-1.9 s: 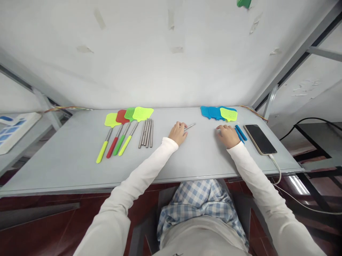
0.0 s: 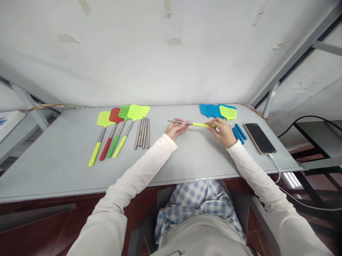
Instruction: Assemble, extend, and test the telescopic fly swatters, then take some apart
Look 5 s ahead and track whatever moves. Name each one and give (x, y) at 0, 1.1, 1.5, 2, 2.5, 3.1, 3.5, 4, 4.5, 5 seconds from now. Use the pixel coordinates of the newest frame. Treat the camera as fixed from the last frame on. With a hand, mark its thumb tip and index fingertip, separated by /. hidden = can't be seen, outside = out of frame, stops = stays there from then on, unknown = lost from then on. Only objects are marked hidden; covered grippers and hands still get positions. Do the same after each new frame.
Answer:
metal telescopic rod: (184, 123) (187, 115) (193, 123) (192, 122) (191, 122) (189, 122) (189, 122) (186, 123) (128, 127) (132, 127)
neon yellow handle grip: (204, 125) (178, 125) hidden hidden hidden hidden hidden hidden (125, 135) (126, 141)
neon yellow swatter head: (228, 112) (232, 106) (210, 98) (208, 102) (215, 107) (215, 108) (212, 112) (209, 113) (133, 103) (138, 111)
left hand: (186, 123)/(181, 122) (185, 121)/(185, 124) (187, 128)/(187, 126) (187, 128)/(187, 125) (186, 127)/(187, 125) (186, 126)/(187, 122) (184, 126)/(184, 123) (183, 127)/(184, 122) (128, 133)/(127, 127) (134, 135)/(131, 128)
right hand: (208, 126)/(205, 124) (238, 108)/(237, 107) (217, 104)/(217, 102) (207, 114)/(210, 109) (205, 115)/(207, 112) (204, 117)/(205, 114) (219, 107)/(218, 104) (215, 109)/(213, 107) (212, 114)/(209, 113) (209, 118)/(206, 118)

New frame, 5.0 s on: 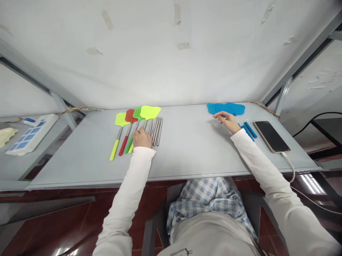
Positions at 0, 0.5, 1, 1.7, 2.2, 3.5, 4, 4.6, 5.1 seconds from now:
metal telescopic rod: (158, 132) (165, 130) (172, 129) (185, 125) (193, 116) (184, 114) (187, 113) (194, 117) (215, 104)
blue handle grip: hidden hidden hidden hidden hidden (206, 125) (209, 124) (207, 125) (219, 124)
metal telescopic rod: (160, 132) (161, 128) (176, 129) (194, 125) (198, 126) (198, 126) (198, 126) (198, 126) (206, 119)
metal telescopic rod: (151, 128) (154, 127) (165, 127) (173, 126) (170, 126) (158, 126) stops
metal telescopic rod: (154, 130) (156, 127) (167, 127) (176, 125) (176, 126) hidden hidden (175, 126) (175, 126)
metal telescopic rod: (156, 131) (159, 127) (169, 127) (180, 125) hidden hidden hidden (185, 125) (185, 125)
left hand: (146, 133)/(144, 127) (162, 134)/(154, 129) (172, 131)/(164, 126) (195, 126)/(191, 126) (192, 116)/(192, 120) (188, 116)/(187, 115) (193, 114)/(189, 115) (202, 123)/(202, 123) (210, 128)/(212, 126)
right hand: (217, 116)/(213, 117) (217, 118)/(213, 118) (217, 119)/(213, 120) (217, 122)/(213, 123) (216, 127)/(214, 126) (203, 127)/(202, 125) (205, 125)/(203, 123) (204, 125)/(203, 124) (215, 114)/(216, 116)

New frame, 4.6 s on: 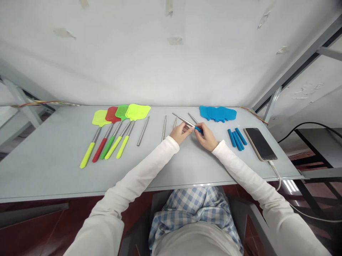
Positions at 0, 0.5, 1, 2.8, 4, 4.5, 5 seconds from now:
metal telescopic rod: (184, 121) (207, 109) (199, 112) (199, 119) (200, 121) stops
blue handle grip: (198, 129) (214, 130) (208, 131) (186, 135) stops
blue swatter head: hidden hidden hidden (217, 100) (214, 106) (218, 102) (218, 103)
metal telescopic rod: (195, 122) (196, 125) (169, 122) (148, 127) stops
metal telescopic rod: (164, 129) (164, 129) (163, 123) (142, 129) stops
metal telescopic rod: (174, 127) (174, 127) (166, 123) (145, 129) stops
left hand: (193, 128)/(193, 127) (201, 133)/(204, 131) (173, 133)/(171, 134) (195, 130)/(197, 127) stops
right hand: (195, 130)/(194, 128) (207, 119)/(208, 120) (203, 122)/(203, 124) (214, 111)/(216, 114) (212, 112)/(213, 114) (212, 111)/(214, 119) (212, 112)/(215, 121)

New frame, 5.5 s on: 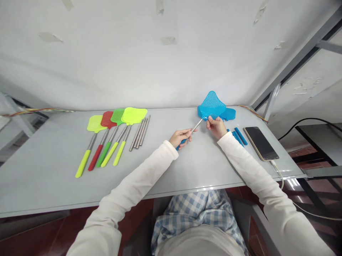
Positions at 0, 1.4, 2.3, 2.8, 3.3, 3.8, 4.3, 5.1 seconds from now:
metal telescopic rod: (196, 127) (126, 128) (141, 131) stops
blue handle grip: (182, 143) hidden (139, 147) stops
blue swatter head: (212, 105) (131, 108) (144, 113) stops
metal telescopic rod: (145, 131) (145, 131) (166, 131) (187, 131) (202, 131) (199, 128) (193, 126) (187, 125)
metal telescopic rod: (136, 135) (136, 135) (156, 135) (156, 134) (176, 132) (187, 132) (173, 130) (176, 139)
metal telescopic rod: (139, 133) (139, 133) (160, 133) (159, 133) (178, 131) (188, 131) (177, 133) (182, 135)
metal telescopic rod: (142, 134) (142, 134) (163, 132) (172, 133) (185, 134) (197, 135) (182, 134) (185, 137)
left hand: (193, 133)/(197, 129) (127, 140)/(129, 131) (167, 148)/(165, 138) (154, 146)/(154, 139) (183, 142)/(184, 134) (197, 134)/(201, 134) (187, 127)/(188, 129) (187, 123)/(186, 124)
right hand: (207, 115)/(212, 125) (203, 125)/(203, 125) (202, 126)/(202, 126) (202, 126)/(201, 127) (196, 136)/(195, 126) (202, 134)/(199, 124) (199, 133)/(201, 124) (224, 128)/(225, 127)

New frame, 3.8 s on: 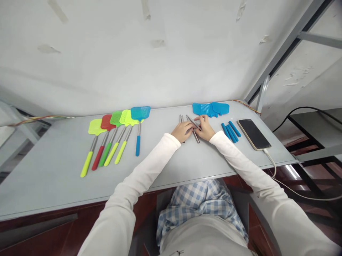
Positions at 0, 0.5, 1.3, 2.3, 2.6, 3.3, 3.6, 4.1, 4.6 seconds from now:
metal telescopic rod: (194, 124) (188, 122) (183, 122) (177, 120) (177, 120) (176, 119) (175, 119) (176, 119) (178, 121)
blue handle grip: (226, 132) (226, 132) hidden (200, 124) (199, 121) (199, 118) (197, 118) stops
metal telescopic rod: (180, 127) (167, 126) (168, 132) (168, 132) (168, 132) (168, 132) (168, 132) (168, 132) hidden
metal telescopic rod: (183, 127) (173, 129) (177, 130) stops
metal telescopic rod: (193, 131) (178, 131) (182, 133) stops
left hand: (193, 129)/(197, 129) (183, 124)/(184, 126) (183, 120)/(182, 121) (176, 117)/(175, 118) (174, 118)/(174, 118) (171, 118)/(171, 118) (171, 118)/(171, 118) (169, 117)/(170, 118) (187, 121)/(190, 118)
right hand: (198, 130)/(194, 120) (194, 128)/(196, 120) (219, 122)/(220, 121) (203, 123)/(198, 124) (201, 122)/(196, 122) (203, 118)/(197, 116) (202, 120)/(196, 118) (201, 119)/(195, 118) (199, 121)/(194, 119)

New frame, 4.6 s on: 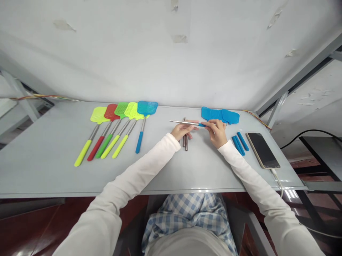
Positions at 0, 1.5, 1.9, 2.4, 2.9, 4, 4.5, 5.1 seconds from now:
metal telescopic rod: (185, 123) (195, 124) (195, 124) (195, 123) (193, 122) (190, 128) (189, 128) (149, 115)
blue handle grip: (205, 125) (165, 126) (164, 128) (163, 128) (161, 130) (156, 130) (155, 131) (154, 143)
blue swatter head: (209, 114) (212, 122) (215, 112) (219, 111) (222, 114) (216, 125) (215, 125) (141, 77)
left hand: (195, 125)/(198, 122) (183, 127)/(189, 124) (186, 126)/(189, 122) (185, 126)/(189, 120) (185, 126)/(188, 120) (185, 130)/(185, 126) (186, 131)/(187, 126) (155, 128)/(149, 116)
right hand: (206, 126)/(201, 124) (223, 115)/(220, 119) (214, 120)/(219, 120) (214, 120)/(220, 120) (212, 123)/(215, 119) (222, 116)/(223, 120) (221, 117)/(224, 121) (193, 131)/(189, 127)

